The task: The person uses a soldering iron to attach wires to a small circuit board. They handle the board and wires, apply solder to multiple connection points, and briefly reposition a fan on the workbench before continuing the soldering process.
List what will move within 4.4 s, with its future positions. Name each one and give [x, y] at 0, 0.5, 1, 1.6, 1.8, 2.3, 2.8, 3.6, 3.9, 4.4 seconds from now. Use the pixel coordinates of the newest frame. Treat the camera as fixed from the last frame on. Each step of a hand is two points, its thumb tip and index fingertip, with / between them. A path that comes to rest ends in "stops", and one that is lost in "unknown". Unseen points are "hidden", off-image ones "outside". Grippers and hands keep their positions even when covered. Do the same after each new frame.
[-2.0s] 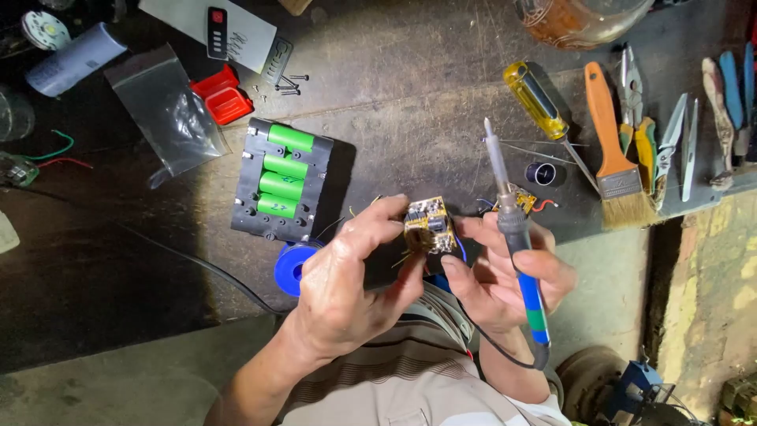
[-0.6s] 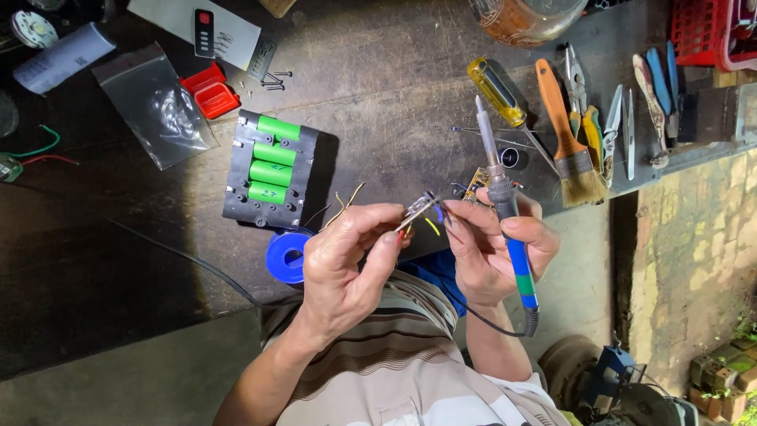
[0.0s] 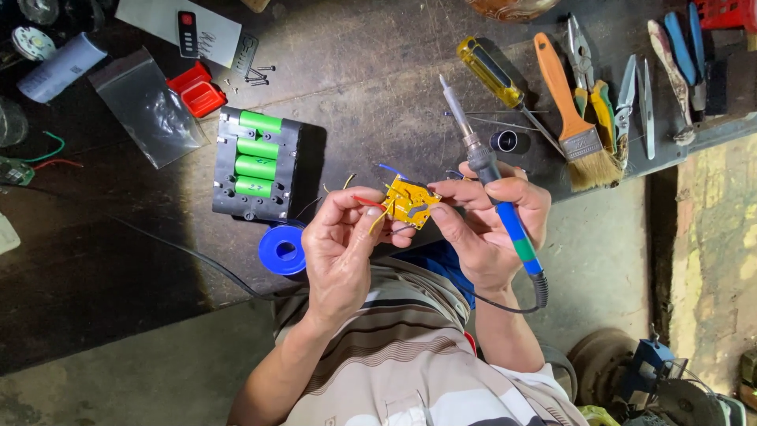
blue-handled soldering iron: [490, 178] [488, 169] [487, 171] [488, 176] [480, 182] [482, 177] [485, 177] [475, 168] [478, 168] [497, 170]
yellow circuit board with colored wires: [410, 204] [411, 201] [412, 202] [410, 202] [406, 204] [408, 212] [409, 213] [416, 205] [419, 200] [431, 197]
left hand: [373, 212]/[381, 196] [378, 218]/[382, 196] [387, 214]/[385, 203] [396, 233]/[376, 186] [405, 226]/[384, 197] [411, 238]/[388, 197] [410, 242]/[390, 193] [391, 220]/[385, 193] [383, 214]/[389, 213] [389, 223]/[385, 223]
right hand: [441, 207]/[494, 190] [442, 202]/[495, 181] [439, 202]/[492, 181] [440, 203]/[489, 190] [439, 207]/[481, 200] [436, 210]/[483, 194] [439, 213]/[490, 196] [424, 208]/[477, 186] [426, 203]/[477, 186] [443, 199]/[494, 189]

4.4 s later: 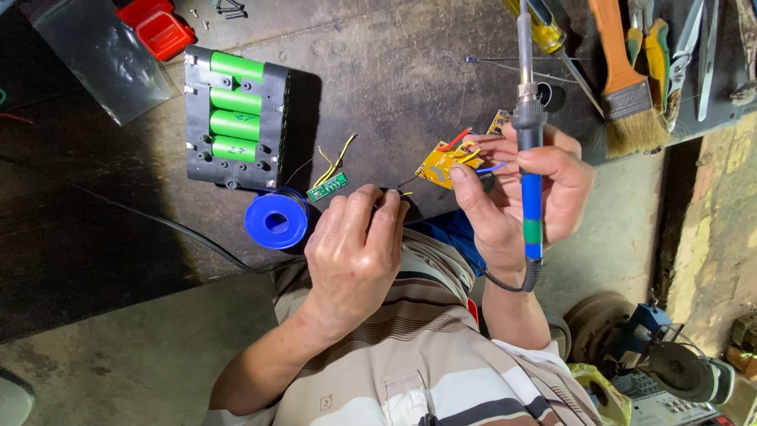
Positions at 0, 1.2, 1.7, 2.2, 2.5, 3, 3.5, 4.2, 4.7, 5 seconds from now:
blue-handled soldering iron: [530, 134] [538, 155] [532, 158] [523, 179] [528, 195] [526, 199] [524, 196] [474, 164] [457, 161] [449, 158]
yellow circuit board with colored wires: [446, 166] [455, 170] [449, 173] [442, 186] [449, 195] [453, 198] [452, 196] [406, 165] [406, 162] [405, 157]
short yellow wire: [406, 194] [403, 188] [408, 226] [396, 222] [404, 215] [416, 201] [414, 198] hidden hidden hidden
left hand: [396, 196]/[391, 196] [411, 224]/[392, 195] [397, 230]/[399, 230] [403, 215]/[400, 223] [416, 214]/[408, 220] [413, 210]/[407, 219] [412, 206]/[410, 212] [392, 180]/[393, 189] [392, 187]/[390, 188] [399, 191]/[391, 185]
right hand: [460, 167]/[525, 158] [470, 174]/[528, 186] [465, 178]/[523, 186] [458, 193]/[513, 213] [455, 206]/[517, 232] [458, 212]/[515, 237] [454, 209]/[515, 228] [430, 184]/[464, 193] [419, 184]/[443, 183] [415, 181]/[432, 182]

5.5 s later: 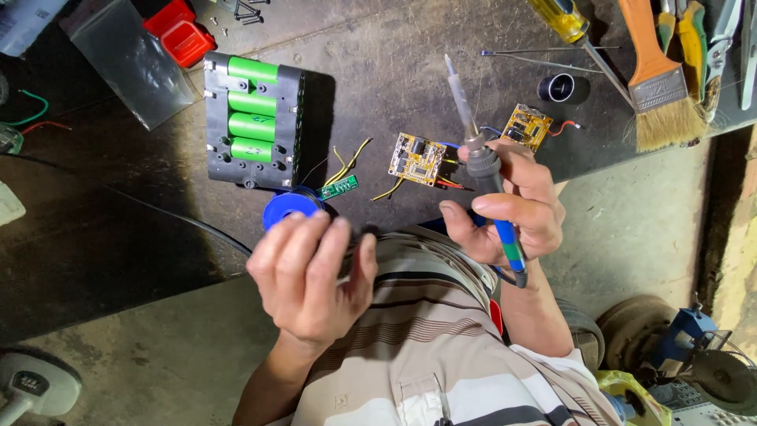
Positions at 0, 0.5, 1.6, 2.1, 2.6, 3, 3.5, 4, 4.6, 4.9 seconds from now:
blue-handled soldering iron: [486, 172] [523, 232] [479, 265] [488, 253] [518, 271] [502, 270] [485, 268] [473, 265] stops
blue solder spool: [291, 215] [281, 225] [396, 279] [364, 282] [344, 227] hidden hidden hidden hidden hidden
left hand: [370, 234]/[347, 221] [317, 211]/[307, 211] [432, 284]/[427, 276] [392, 254]/[391, 251] [360, 194]/[364, 199] [359, 190]/[365, 193] stops
right hand: [446, 206]/[476, 207] [522, 253]/[541, 230] [453, 287]/[487, 285] [465, 264]/[490, 261] [517, 272]/[522, 255] [492, 273]/[517, 259] [469, 273]/[481, 260] [457, 266]/[470, 256] stops

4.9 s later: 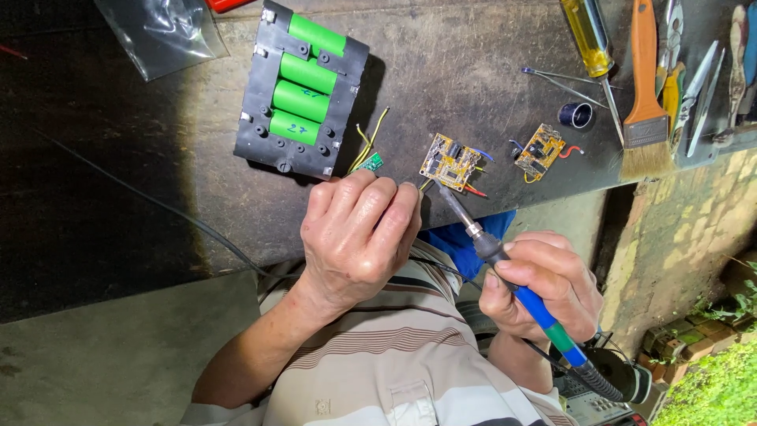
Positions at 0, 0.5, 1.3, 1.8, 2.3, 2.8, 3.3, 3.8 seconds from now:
blue-handled soldering iron: [509, 272] [507, 271] [506, 271] [507, 272] [506, 272] [510, 275] [555, 288] [608, 292]
blue solder spool: hidden hidden hidden hidden hidden hidden [386, 247] [366, 277]
left hand: [409, 192]/[409, 192] [407, 190]/[408, 194] [407, 189]/[409, 192] [409, 189]/[410, 192] [409, 190]/[409, 191] [409, 190]/[409, 191] [406, 208]/[400, 201] [409, 234]/[380, 233]
right hand: [492, 274]/[501, 264] [492, 274]/[503, 264] [488, 273]/[503, 264] [491, 274]/[503, 265] [488, 274]/[501, 265] [494, 280]/[509, 270] [541, 313]/[566, 292] [608, 329]/[613, 309]

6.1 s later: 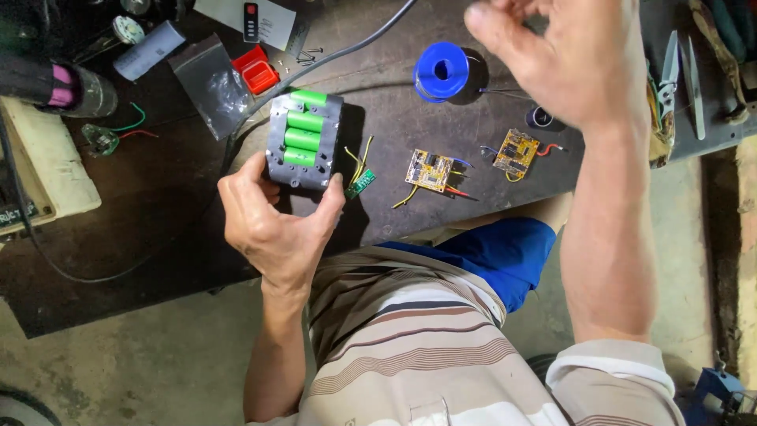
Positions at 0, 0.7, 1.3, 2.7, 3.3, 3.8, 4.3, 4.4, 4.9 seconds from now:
yellow circuit board with curled red wire: [516, 153] [516, 153] hidden [663, 66] outside outside outside stops
small green circuit board with yellow wires: [361, 183] [361, 183] [365, 175] [357, 190] [353, 195] [355, 188] [357, 185] [357, 189] [374, 225]
black battery pack with green cells: [303, 140] [299, 180] [285, 146] stops
short yellow wire: [406, 198] [406, 200] [423, 212] stops
left hand: [328, 172]/[264, 159] [337, 217]/[272, 204] [373, 196]/[370, 178] [376, 206]/[366, 196] [389, 202]/[352, 192] [383, 197]/[361, 186] [372, 201]/[364, 191] [369, 206]/[361, 196] [393, 245]/[379, 232]

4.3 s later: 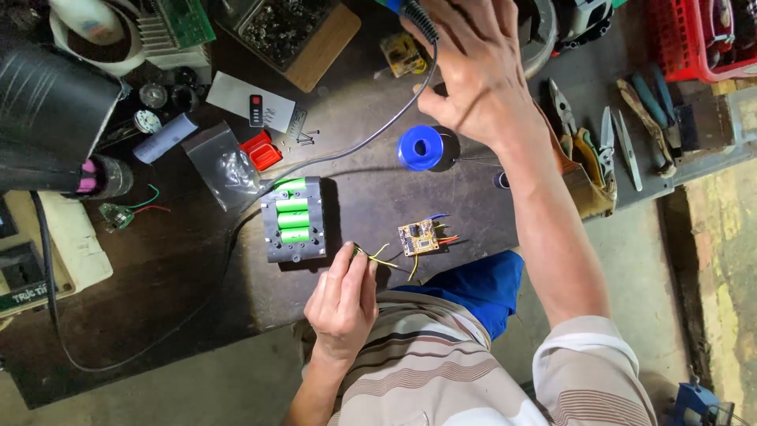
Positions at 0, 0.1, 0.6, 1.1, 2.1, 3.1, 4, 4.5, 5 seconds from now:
blue-handled soldering iron: [396, 5] [396, 5] hidden hidden hidden hidden hidden hidden [621, 320]
small green circuit board with yellow wires: [356, 248] [356, 252] [372, 283] [374, 286] [392, 304] [385, 316] [320, 300] [329, 322] [218, 339]
left hand: [372, 265]/[364, 257] [369, 270]/[362, 261] [391, 303]/[379, 294] [384, 297]/[384, 295] [393, 318]/[371, 291] [408, 310]/[413, 302] [334, 292]/[336, 292] [338, 311]/[336, 310] [247, 320]/[249, 328]
right hand: [426, 79]/[415, 22] [436, 80]/[441, 35] [444, 276]/[445, 267] [407, 312]/[409, 292] [422, 283]/[420, 278] [414, 307]/[418, 303] [474, 141]/[481, 141] unknown

